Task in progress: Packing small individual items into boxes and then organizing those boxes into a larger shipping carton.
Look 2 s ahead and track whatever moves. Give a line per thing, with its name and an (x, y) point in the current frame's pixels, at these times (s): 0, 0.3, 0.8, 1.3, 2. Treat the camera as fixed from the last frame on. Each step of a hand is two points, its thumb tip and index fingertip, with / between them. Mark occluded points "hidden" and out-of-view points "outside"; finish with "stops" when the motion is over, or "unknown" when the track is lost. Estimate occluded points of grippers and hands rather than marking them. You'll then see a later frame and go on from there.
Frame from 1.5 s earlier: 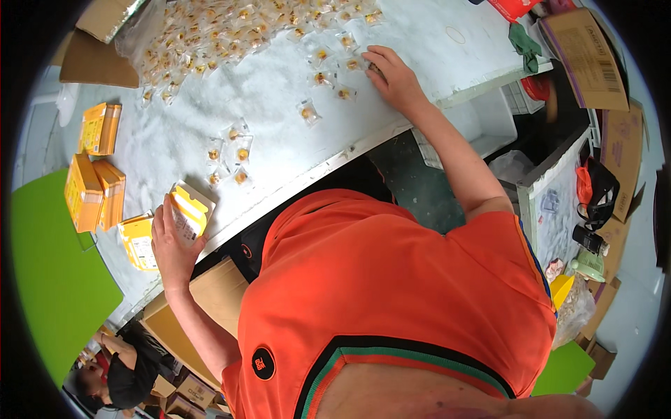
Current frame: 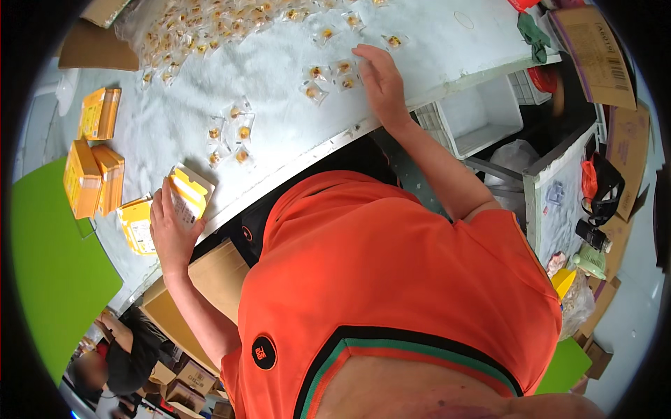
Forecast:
open yellow and white box: (189, 195) (196, 190) (201, 168) (206, 160) (194, 155)
bunch of clear-wrapped amber candies: (330, 80) (280, 105) (222, 143) (211, 143) (124, 185)
cluster of clear-wrapped amber candies: (231, 137) (231, 137) (231, 137) (230, 137) (185, 136)
left hand: (198, 220)/(167, 179) (203, 219)/(173, 176) (211, 194)/(183, 150) (214, 188)/(188, 140) (226, 167)/(159, 140)
right hand: (353, 71)/(353, 53) (297, 118)/(292, 78) (250, 154)/(216, 121) (263, 144)/(234, 110) (197, 137)/(167, 117)

